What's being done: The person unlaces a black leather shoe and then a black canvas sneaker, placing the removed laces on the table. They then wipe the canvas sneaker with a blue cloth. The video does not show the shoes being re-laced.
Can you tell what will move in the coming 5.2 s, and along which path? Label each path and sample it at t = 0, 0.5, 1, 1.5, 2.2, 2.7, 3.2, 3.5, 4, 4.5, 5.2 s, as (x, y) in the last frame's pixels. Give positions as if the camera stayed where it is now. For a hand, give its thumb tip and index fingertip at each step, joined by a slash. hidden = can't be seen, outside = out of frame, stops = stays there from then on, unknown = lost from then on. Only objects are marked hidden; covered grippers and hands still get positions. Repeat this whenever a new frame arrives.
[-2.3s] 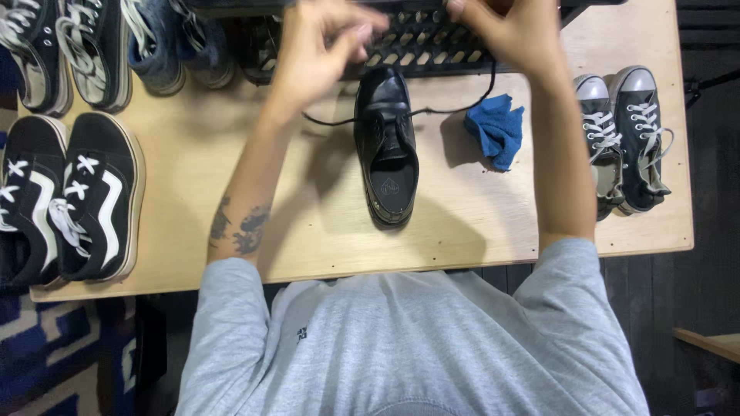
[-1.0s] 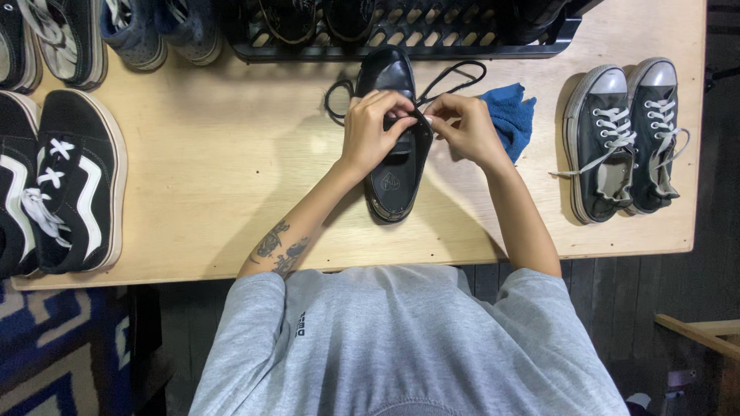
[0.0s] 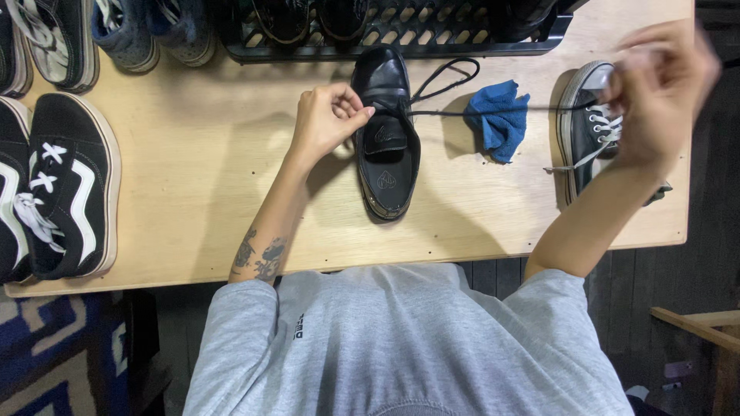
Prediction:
black shoelace: (416, 112) (414, 111) (410, 111) (368, 110) (355, 113) (381, 113) (389, 114) (387, 118) (385, 116) (387, 111) (402, 110)
left hand: (367, 112)/(360, 110) (360, 107)/(359, 104) (356, 107)/(358, 104) (355, 106)/(357, 104) (293, 116)/(298, 112) (266, 118)/(260, 103) (352, 118)/(341, 118) (328, 122)/(320, 121) (295, 122)/(305, 104) (122, 49)/(116, 34) (390, 107)/(392, 98)
right hand: (624, 52)/(608, 61) (434, 84)/(432, 76) (418, 73)/(415, 63) (370, 110)/(372, 102) (383, 135)/(383, 101) (412, 103)/(421, 93) (424, 121)/(434, 122) (443, 127)/(455, 129) (492, 100)/(486, 92) (590, 37)/(587, 34) (414, 126)/(418, 116)

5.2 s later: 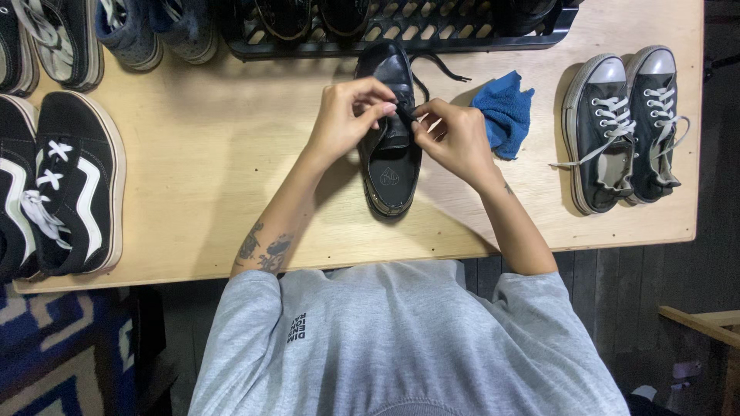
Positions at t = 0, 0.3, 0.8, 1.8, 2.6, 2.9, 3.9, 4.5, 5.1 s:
black shoelace: (402, 110) (412, 113) (412, 114) (412, 114) (409, 116) (413, 115) (372, 117) stops
left hand: (391, 107)/(392, 98) (400, 122)/(400, 114) (391, 125)/(396, 122) (397, 127)/(394, 112) (369, 115)/(362, 125) (366, 114)/(366, 121) (365, 116)/(365, 122) (368, 120)/(366, 125) (240, 123)/(241, 120)
right hand: (415, 126)/(419, 116) (427, 122)/(423, 118) (427, 124)/(423, 117) (423, 113)/(426, 112) (512, 103)/(510, 101) (458, 93)/(459, 91) (381, 124)/(380, 114) (378, 122)/(382, 114) (400, 142)/(407, 107)

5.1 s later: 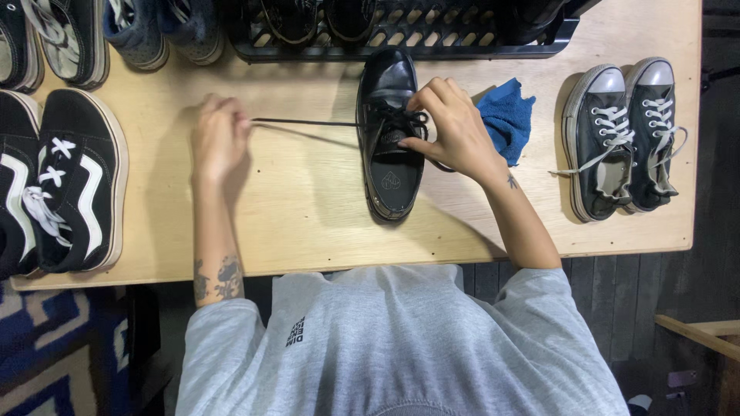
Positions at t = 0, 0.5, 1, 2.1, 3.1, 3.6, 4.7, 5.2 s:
black shoelace: (376, 120) (389, 120) (393, 121) (382, 120) (412, 127) (413, 127) (421, 122) (422, 127)
left hand: (245, 122)/(246, 119) (342, 137)/(338, 131) (351, 127)/(346, 122) (175, 57)/(179, 76) (404, 131)/(402, 129) (404, 132)/(403, 128) (400, 137)/(390, 121) (386, 126)/(376, 135)
right hand: (404, 144)/(413, 110) (414, 132)/(425, 123) (440, 136)/(453, 133) (414, 138)/(421, 134) (421, 135)/(423, 127) (420, 136)/(422, 129) (454, 103)/(454, 108) (574, 104)/(567, 115)

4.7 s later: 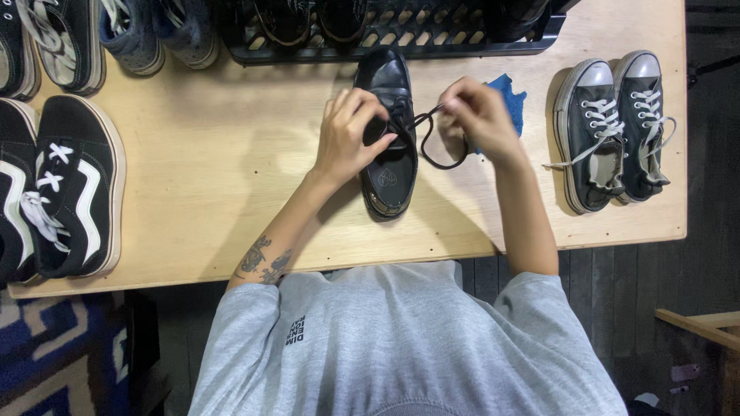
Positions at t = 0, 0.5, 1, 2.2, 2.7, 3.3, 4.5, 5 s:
black shoelace: (414, 120) (415, 125) (411, 125) (373, 115) (375, 123) (386, 120) (388, 115) (430, 109)
left hand: (394, 135)/(383, 120) (379, 125)/(369, 134) (370, 123)/(369, 130) (372, 127)/(369, 130) (233, 128)/(232, 122) (371, 135)/(365, 131) (305, 45)/(301, 69) (469, 71)/(469, 55)
right hand: (447, 99)/(446, 105) (566, 98)/(559, 109) (459, 140)/(471, 145) (382, 132)/(384, 123) (401, 148)/(406, 110) (411, 139)/(423, 137) (538, 44)/(537, 66) (459, 44)/(492, 28)

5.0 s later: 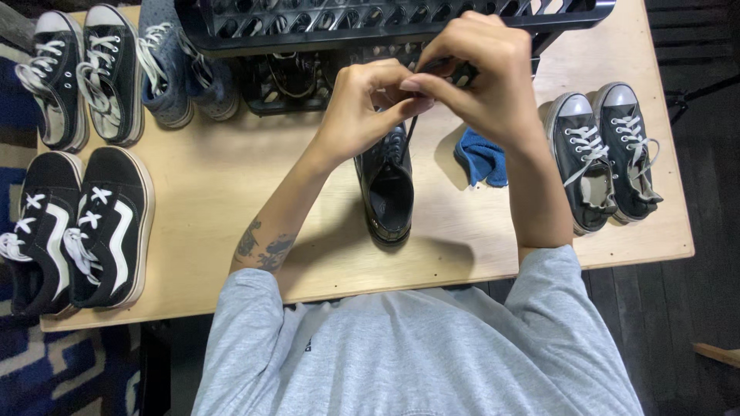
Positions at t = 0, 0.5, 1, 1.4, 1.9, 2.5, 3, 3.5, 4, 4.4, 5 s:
black shoelace: (399, 136) (395, 130) (385, 132) (386, 131) (376, 143) (373, 154) (376, 154) (376, 153) (380, 141) (382, 142) (382, 148)
left hand: (425, 102)/(424, 91) (409, 91)/(404, 90) (388, 98)/(391, 82) (396, 97)/(386, 92) (290, 134)/(279, 132) (333, 176)/(329, 157) (367, 167)/(359, 167) (342, 168)/(346, 168) (365, 120)/(382, 109) (378, 122)/(388, 105) (382, 135)/(391, 126)
right hand: (409, 82)/(432, 67) (416, 81)/(430, 83) (413, 102)/(417, 97) (410, 92)/(399, 81) (503, 110)/(499, 103) (433, 150)/(430, 137) (399, 167)/(406, 162) (414, 154)/(419, 155) (401, 120)/(393, 129) (387, 139)/(386, 131) (386, 153)/(387, 143)

